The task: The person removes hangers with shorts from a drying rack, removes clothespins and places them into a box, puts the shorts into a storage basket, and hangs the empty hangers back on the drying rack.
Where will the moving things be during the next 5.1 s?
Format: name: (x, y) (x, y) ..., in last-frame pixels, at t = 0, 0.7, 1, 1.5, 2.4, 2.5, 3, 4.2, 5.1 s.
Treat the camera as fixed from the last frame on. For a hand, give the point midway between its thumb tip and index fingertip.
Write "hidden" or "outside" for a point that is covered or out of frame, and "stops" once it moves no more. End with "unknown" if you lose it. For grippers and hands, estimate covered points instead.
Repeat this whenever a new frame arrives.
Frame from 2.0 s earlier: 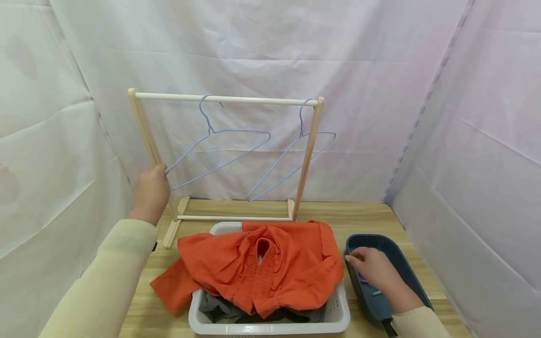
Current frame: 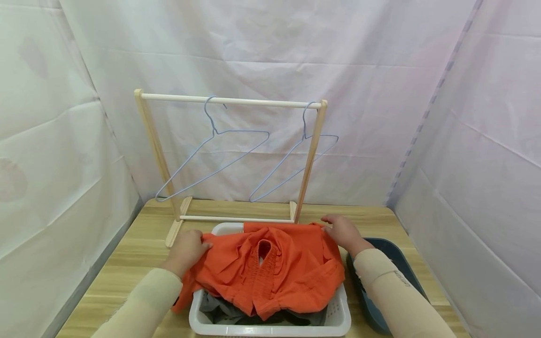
orange shorts: (265, 268) (266, 267) (266, 267) (266, 267) (271, 263) (272, 262) (276, 262) (282, 268) (286, 270)
left hand: (204, 248) (207, 249) (207, 249) (207, 248) (209, 237) (213, 233) (229, 222) (272, 267) (281, 280)
right hand: (322, 226) (317, 227) (315, 230) (317, 230) (315, 221) (315, 221) (312, 226) (304, 293) (307, 309)

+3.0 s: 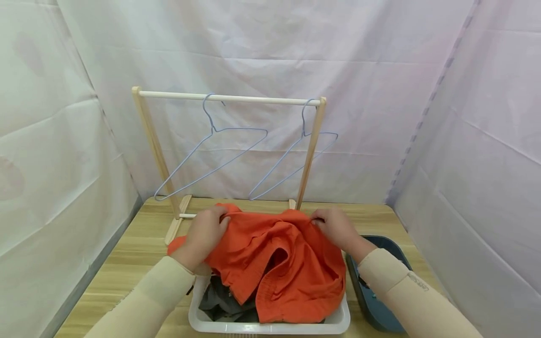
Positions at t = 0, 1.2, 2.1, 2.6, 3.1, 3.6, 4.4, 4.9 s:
orange shorts: (275, 260) (281, 266) (285, 268) (287, 269) (287, 270) (286, 270) (280, 272) (280, 272)
left hand: (228, 221) (271, 265) (280, 278) (285, 284) unknown
right hand: (310, 224) (302, 291) (305, 307) (305, 309) (304, 310) (301, 304) (310, 285) (319, 280)

